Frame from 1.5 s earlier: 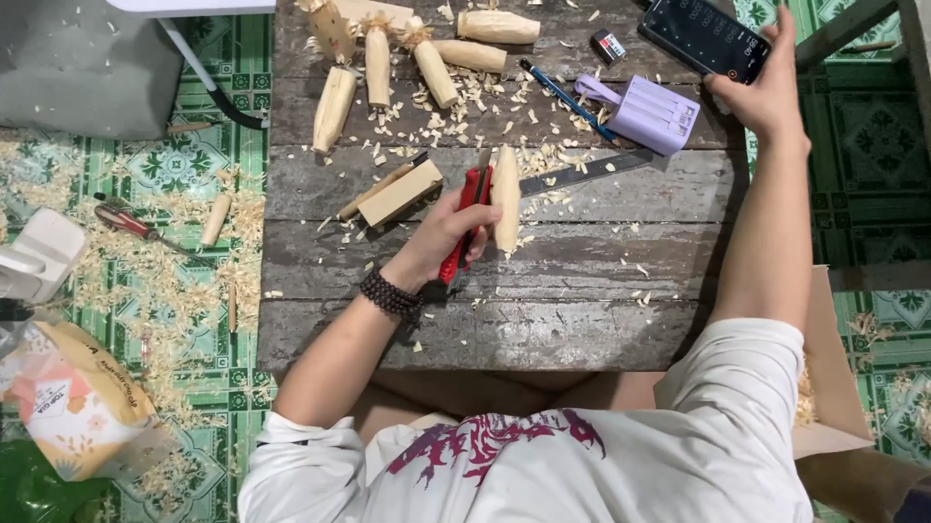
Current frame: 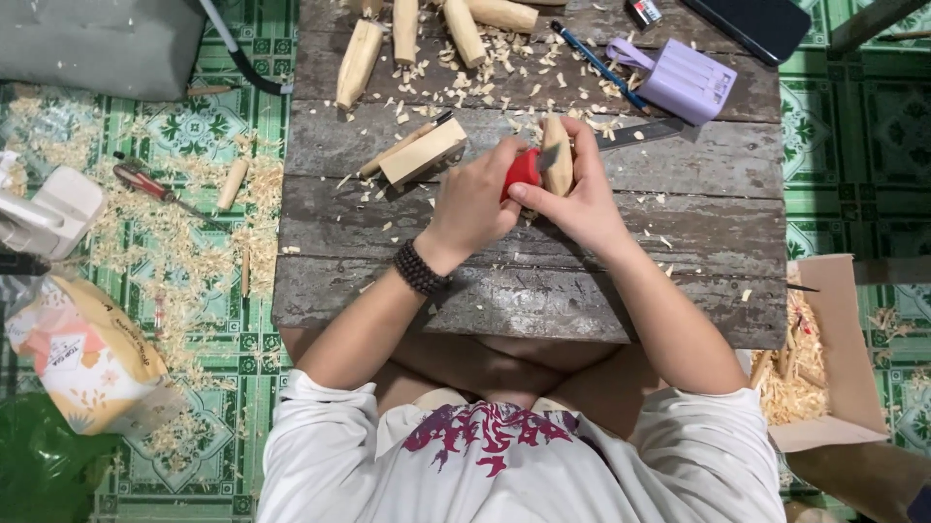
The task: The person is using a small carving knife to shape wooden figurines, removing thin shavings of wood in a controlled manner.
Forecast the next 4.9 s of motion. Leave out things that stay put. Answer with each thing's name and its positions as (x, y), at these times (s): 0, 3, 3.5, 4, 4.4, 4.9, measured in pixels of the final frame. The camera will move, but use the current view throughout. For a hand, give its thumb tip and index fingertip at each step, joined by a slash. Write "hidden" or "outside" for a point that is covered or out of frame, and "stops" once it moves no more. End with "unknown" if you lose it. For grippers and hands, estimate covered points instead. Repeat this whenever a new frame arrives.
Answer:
red utility knife: (519, 176) (392, 149) (429, 139) (523, 170) (530, 188) (521, 188)
tapered wooden figurine blank: (556, 157) (398, 106) (461, 107) (570, 161) (574, 180) (565, 181)
left hand: (511, 193)/(521, 146) (370, 87)/(406, 80) (453, 92)/(456, 109) (533, 180)/(524, 150) (513, 200)/(523, 166) (514, 203)/(518, 164)

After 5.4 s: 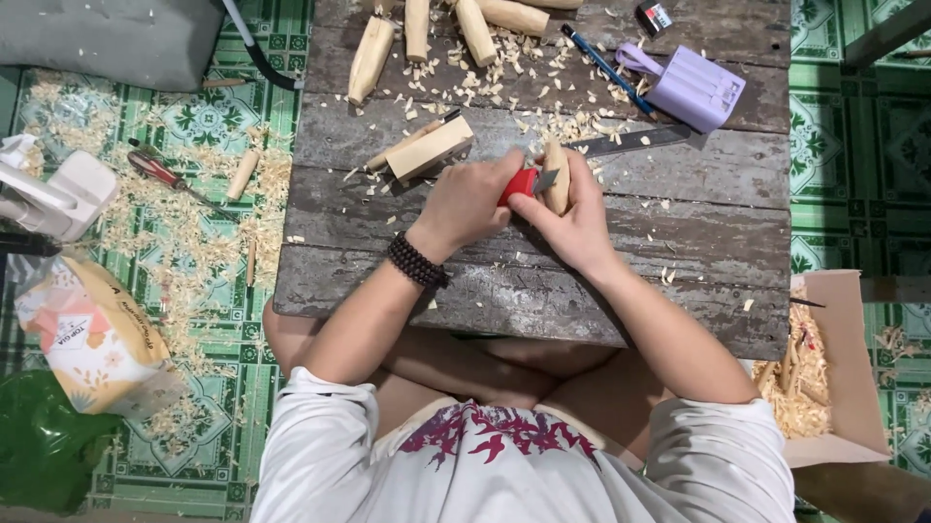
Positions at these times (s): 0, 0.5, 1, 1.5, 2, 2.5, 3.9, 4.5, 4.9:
red utility knife: (519, 185) (520, 183) (522, 169) (520, 172) (523, 164) (523, 153) (526, 166) (521, 180) (526, 181)
left hand: (506, 200)/(512, 170) (506, 201)/(510, 170) (504, 182)/(504, 158) (503, 188)/(502, 163) (503, 173)/(501, 158) (507, 166)/(505, 153) (509, 174)/(503, 159) (506, 200)/(511, 169) (509, 199)/(514, 171)
right hand: (504, 196)/(535, 160) (505, 193)/(534, 160) (515, 177)/(537, 169) (511, 184)/(537, 171) (513, 170)/(535, 172) (524, 159)/(537, 174) (515, 174)/(534, 174) (515, 197)/(545, 152) (503, 199)/(537, 148)

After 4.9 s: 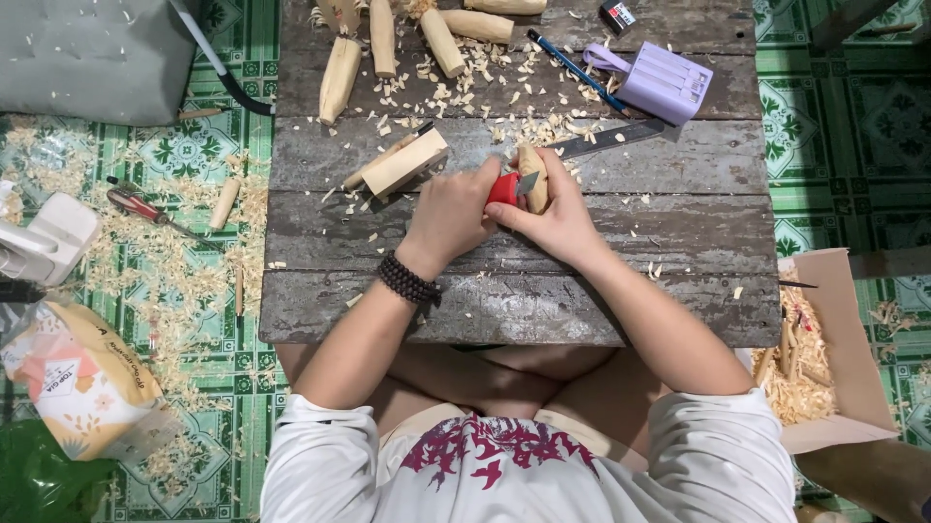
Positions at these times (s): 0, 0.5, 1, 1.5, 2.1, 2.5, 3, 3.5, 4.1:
right hand: (480, 210)/(508, 158) (479, 206)/(517, 158) (480, 204)/(517, 161) (481, 198)/(510, 157) (480, 212)/(511, 152) (482, 211)/(509, 161) (481, 207)/(513, 181) stops

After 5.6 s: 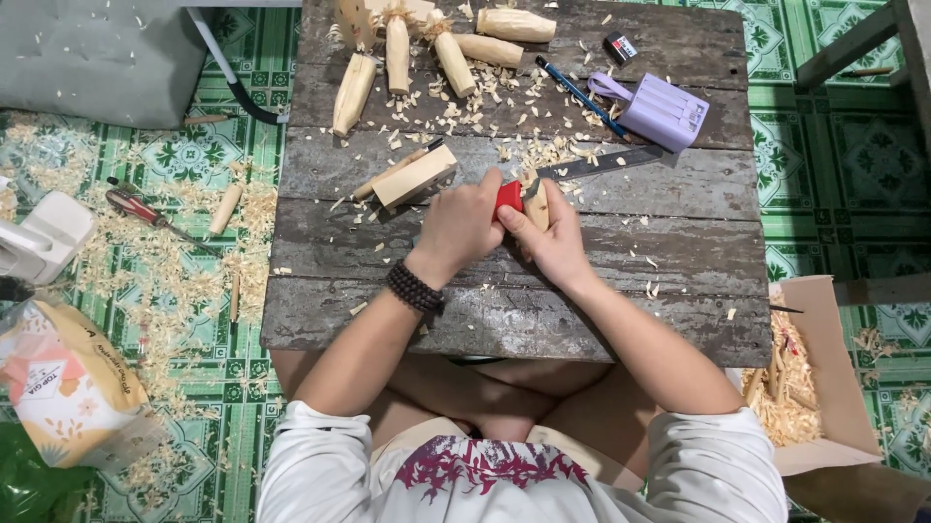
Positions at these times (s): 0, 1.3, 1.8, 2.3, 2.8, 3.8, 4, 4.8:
red utility knife: (508, 198) (511, 191) (507, 197) (506, 194) (493, 184) (492, 182) (486, 188) (477, 183)
tapered wooden figurine blank: (535, 206) (539, 200) (534, 208) (532, 202) (532, 195) (540, 186) (539, 192) (534, 193)
left hand: (494, 215)/(488, 193) (491, 202)/(487, 184) (491, 209)/(485, 189) (490, 203)/(482, 189) (491, 203)/(475, 180) (486, 203)/(474, 190) (482, 201)/(469, 183) (474, 192)/(468, 173)
right hand: (500, 209)/(515, 199) (498, 206)/(518, 202) (499, 213)/(517, 198) (497, 204)/(515, 195) (496, 199)/(514, 187) (495, 213)/(520, 172) (499, 211)/(517, 176) (500, 205)/(513, 191)

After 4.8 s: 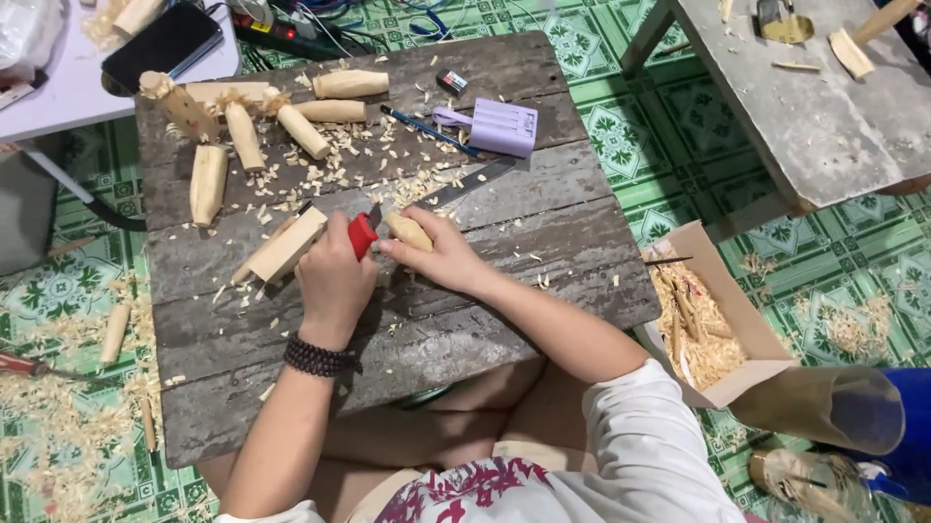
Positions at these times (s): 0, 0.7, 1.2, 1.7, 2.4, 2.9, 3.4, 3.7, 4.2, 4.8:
red utility knife: (361, 235) (359, 242) (352, 249) (373, 246) stops
tapered wooden figurine blank: (409, 231) (400, 244) (393, 247) (411, 218) (412, 226) (414, 223) (415, 224) (415, 222) stops
left hand: (361, 244)/(349, 229) (376, 223)/(366, 235) (371, 224)/(368, 235) (382, 239)/(377, 234) (385, 253)/(378, 238) (382, 255)/(375, 241) (378, 256)/(374, 235) (380, 257)/(373, 230) (387, 256)/(370, 227) (393, 260)/(378, 229)
right hand: (380, 251)/(389, 234) (386, 259)/(379, 220) (381, 261)/(378, 223) (396, 235)/(391, 209) (380, 267)/(388, 208) (382, 264)/(395, 207) (384, 262)/(397, 213) (387, 261)/(397, 213) (393, 260)/(397, 212) (406, 270)/(408, 220)

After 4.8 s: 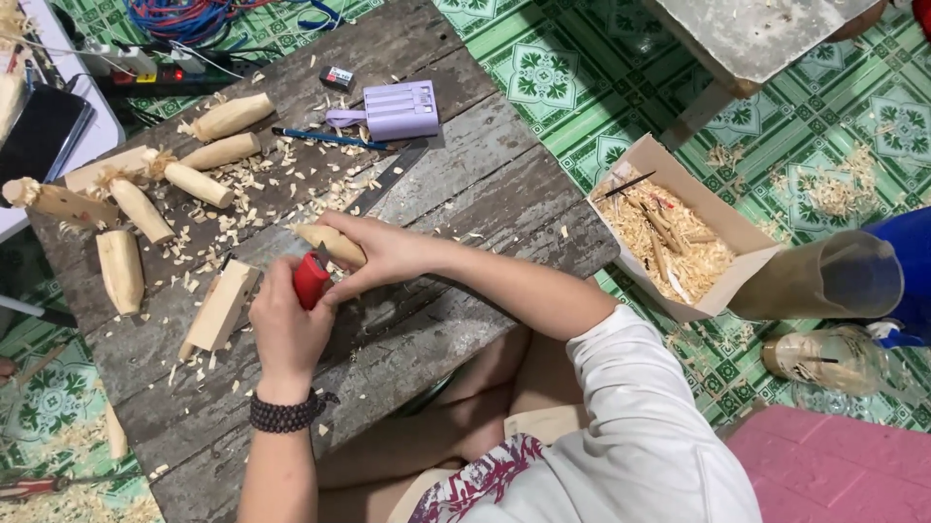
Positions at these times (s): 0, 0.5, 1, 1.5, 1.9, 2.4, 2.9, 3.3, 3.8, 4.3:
red utility knife: (308, 279) (313, 270) (330, 273) (329, 269) (328, 271) (314, 270) (326, 275) (326, 273) (319, 266) (326, 277)
left hand: (330, 288)/(301, 264) (330, 284)/(301, 265) (335, 294)/(309, 285) (330, 290)/(307, 284) (324, 288)/(306, 286) (317, 287)/(301, 289) (326, 297)/(307, 292) (325, 296)/(305, 291) (322, 283)/(300, 285) (326, 295)/(306, 291)
right hand: (331, 301)/(319, 249) (315, 294)/(312, 228) (318, 303)/(312, 240) (307, 293)/(314, 247) (307, 289)/(321, 250) (307, 283)/(314, 244) (309, 299)/(302, 248) (302, 292)/(312, 250) (302, 282)/(321, 261) (307, 302)/(314, 261)

